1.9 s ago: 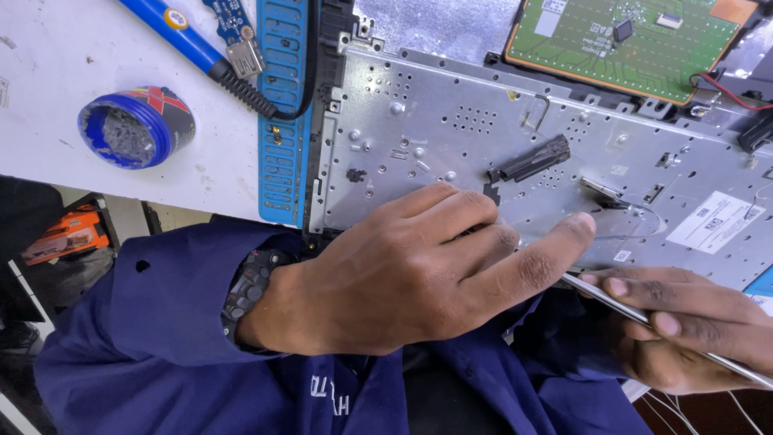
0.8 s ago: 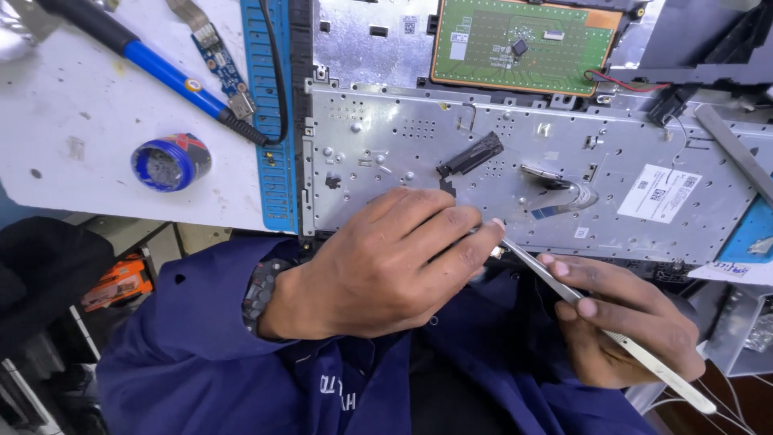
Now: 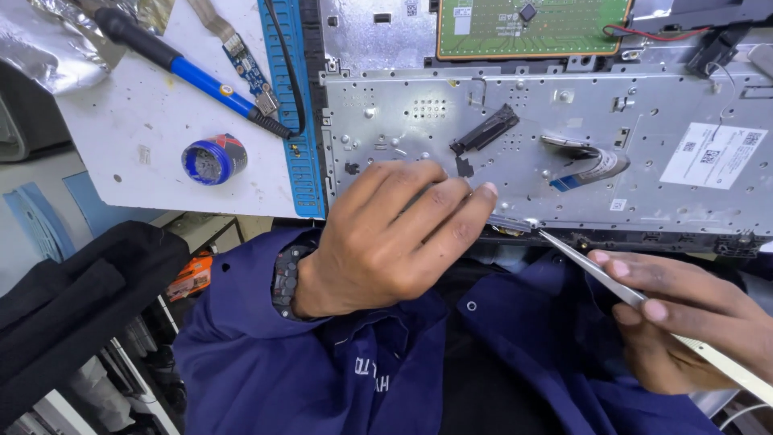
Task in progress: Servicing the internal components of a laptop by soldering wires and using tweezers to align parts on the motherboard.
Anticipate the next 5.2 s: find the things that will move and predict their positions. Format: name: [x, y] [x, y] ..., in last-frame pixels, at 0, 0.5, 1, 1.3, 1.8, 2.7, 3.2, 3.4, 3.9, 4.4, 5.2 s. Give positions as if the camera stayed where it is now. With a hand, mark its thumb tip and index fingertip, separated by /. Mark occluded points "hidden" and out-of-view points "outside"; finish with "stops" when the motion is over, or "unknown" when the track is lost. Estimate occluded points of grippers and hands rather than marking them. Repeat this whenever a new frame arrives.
metal tweezers: [658, 317] [636, 317] [622, 305] [618, 304] [605, 315] [607, 309] [510, 318] [506, 317] [577, 311] [563, 300] [565, 300]
small button board with wires: [508, 227] [514, 223] [513, 216] [511, 212] [515, 215] [515, 216] [509, 219] [508, 219] [508, 216] stops
left hand: [482, 190]/[482, 196] [497, 211]/[490, 226] [496, 205]/[489, 217] [494, 207]/[488, 218] [494, 208]/[497, 212] [491, 210]/[497, 211] [486, 209]/[498, 210] [487, 211]/[488, 217] [484, 209]/[474, 226] [485, 209]/[477, 219] [482, 213]/[479, 219]
right hand: [629, 285]/[630, 284] [622, 307]/[625, 304] [605, 304]/[617, 286] [599, 299]/[618, 285] [579, 298]/[600, 286] [582, 295]/[599, 284] [513, 319]/[508, 316] [506, 319]/[501, 316] [561, 317]/[572, 296] [547, 315]/[556, 287] [549, 325]/[557, 291]

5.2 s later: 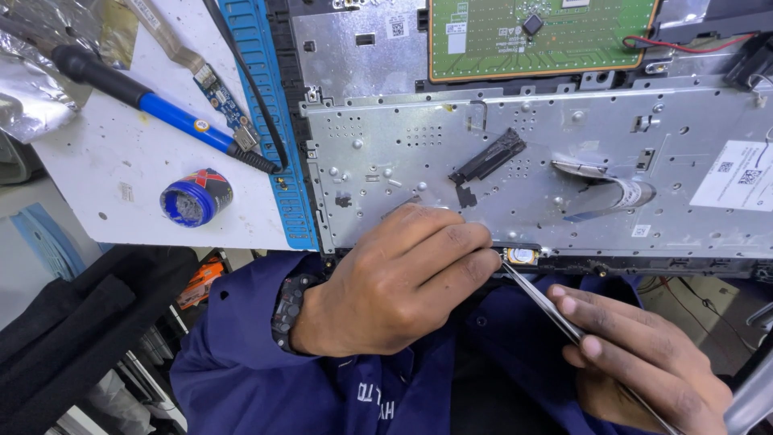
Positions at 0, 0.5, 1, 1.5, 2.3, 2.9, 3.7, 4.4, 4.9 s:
metal tweezers: [585, 342] [576, 341] [571, 341] [559, 341] [577, 343] [572, 336] [730, 394] [707, 145] [710, 211]
small button board with wires: [521, 255] [518, 256] [513, 258] [516, 257] [518, 255] [512, 253] [517, 266] [506, 277] [506, 270]
left hand: [490, 257]/[486, 260] [488, 258]/[483, 259] [485, 252]/[478, 260] [487, 256]/[479, 260] [501, 261]/[485, 260] [505, 266]/[483, 264] [495, 276]/[484, 267] [482, 271]/[465, 279] [497, 268]/[493, 231]
right hand: [566, 367]/[576, 333] [565, 371]/[567, 335] [558, 371]/[559, 333] [550, 354]/[545, 343] [558, 365]/[572, 334] [552, 341]/[569, 329] [717, 364]/[711, 377] [712, 179]/[748, 162] [171, 426]/[153, 406]

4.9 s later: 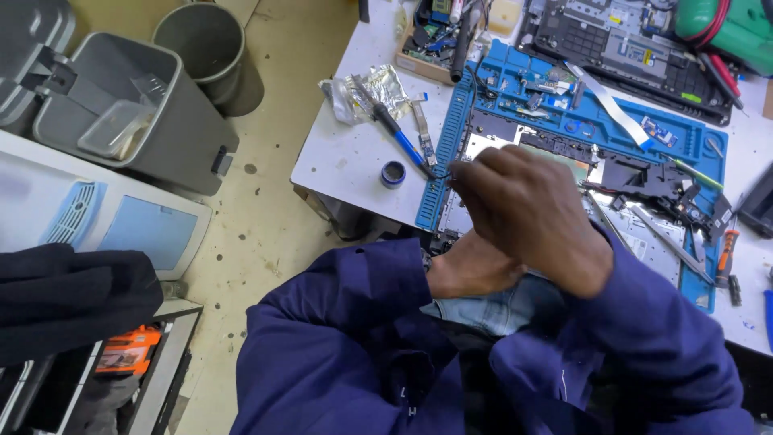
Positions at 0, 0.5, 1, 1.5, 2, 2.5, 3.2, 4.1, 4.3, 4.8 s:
blue soldering iron: [395, 132] [404, 136] [482, 77] [686, 214] [720, 388] [741, 349] [725, 329] outside outside outside
small button board with wires: [539, 256] [537, 256] [535, 255] [538, 257] [535, 258] [540, 258] [556, 266] stops
left hand: [531, 258]/[528, 244] [528, 264]/[512, 263] [527, 256]/[518, 250] [527, 254]/[517, 253] [522, 255]/[514, 253] [535, 266]/[527, 251] [626, 64]/[626, 81] [671, 69]/[665, 83] [644, 63]/[649, 69] [656, 108]/[654, 105]
right hand: [454, 189]/[456, 176] [395, 138]/[410, 137] [485, 86]/[491, 79] [692, 232]/[670, 201] [712, 399]/[691, 381] [725, 364]/[709, 341] [708, 337]/[697, 304] outside outside [767, 141]/outside

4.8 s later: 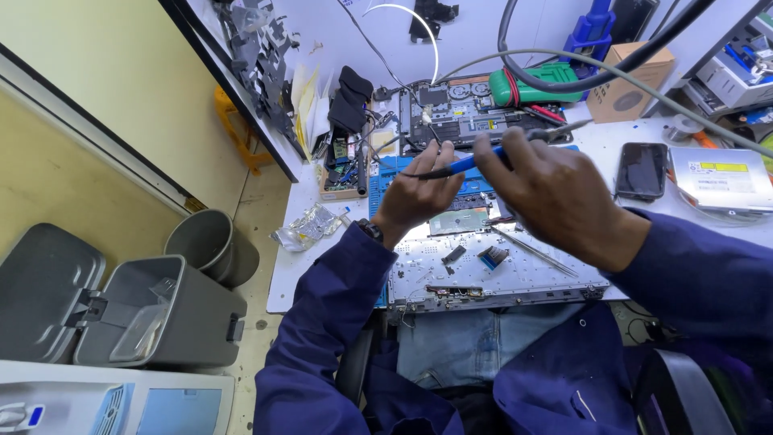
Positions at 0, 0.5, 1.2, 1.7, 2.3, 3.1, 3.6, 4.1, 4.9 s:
blue soldering iron: [501, 150] [359, 187] [421, 170] [426, 170] [427, 200] [479, 214] [566, 101] [666, 277] [613, 272]
left hand: [462, 164]/[459, 163] [463, 166]/[456, 165] [430, 175]/[426, 181] [393, 165]/[390, 146] [406, 175]/[410, 175] [428, 135]/[430, 135] [406, 129]/[410, 119] [403, 149]/[413, 145] [461, 285]/[473, 280]
right hand: [500, 161]/[483, 139] [373, 198]/[341, 184] [410, 170]/[408, 160] [419, 181]/[414, 160] [466, 168]/[474, 168] [469, 215]/[465, 219] [551, 99]/[559, 102] [652, 285]/[639, 287] [586, 295]/[592, 271]

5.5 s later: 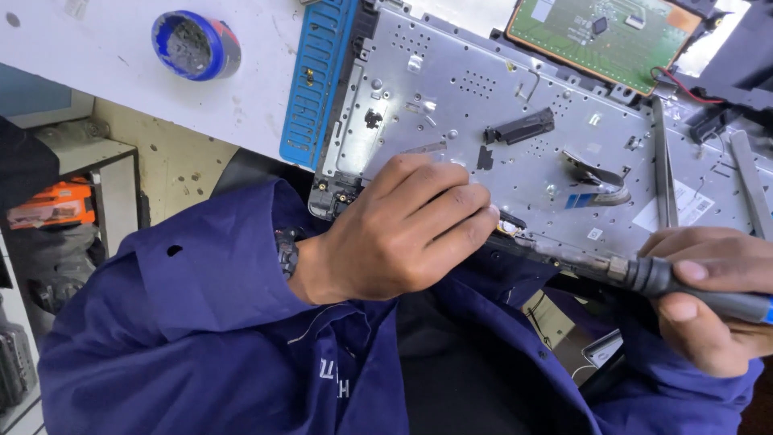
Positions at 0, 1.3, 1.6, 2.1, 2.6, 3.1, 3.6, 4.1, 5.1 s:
blue soldering iron: [755, 309] outside [709, 318] [692, 291] [698, 306] [672, 300] [668, 297] [661, 306] [658, 316]
small button board with wires: [508, 225] [476, 225] [472, 232] [500, 215] [501, 206] stops
left hand: [492, 203]/[485, 214] [446, 189]/[463, 198] [446, 201]/[460, 208] [477, 199]/[480, 192] [488, 187]/[486, 183] [490, 179]/[485, 184] [488, 178]/[487, 183] [490, 174]/[486, 181] [489, 171]/[487, 182]
right hand: [667, 298]/[686, 270] outside [643, 295]/[655, 267] [643, 276]/[646, 258] [642, 281]/[657, 265] [625, 270]/[643, 263] [626, 269]/[640, 262] [611, 279]/[619, 263] [607, 290]/[615, 272]

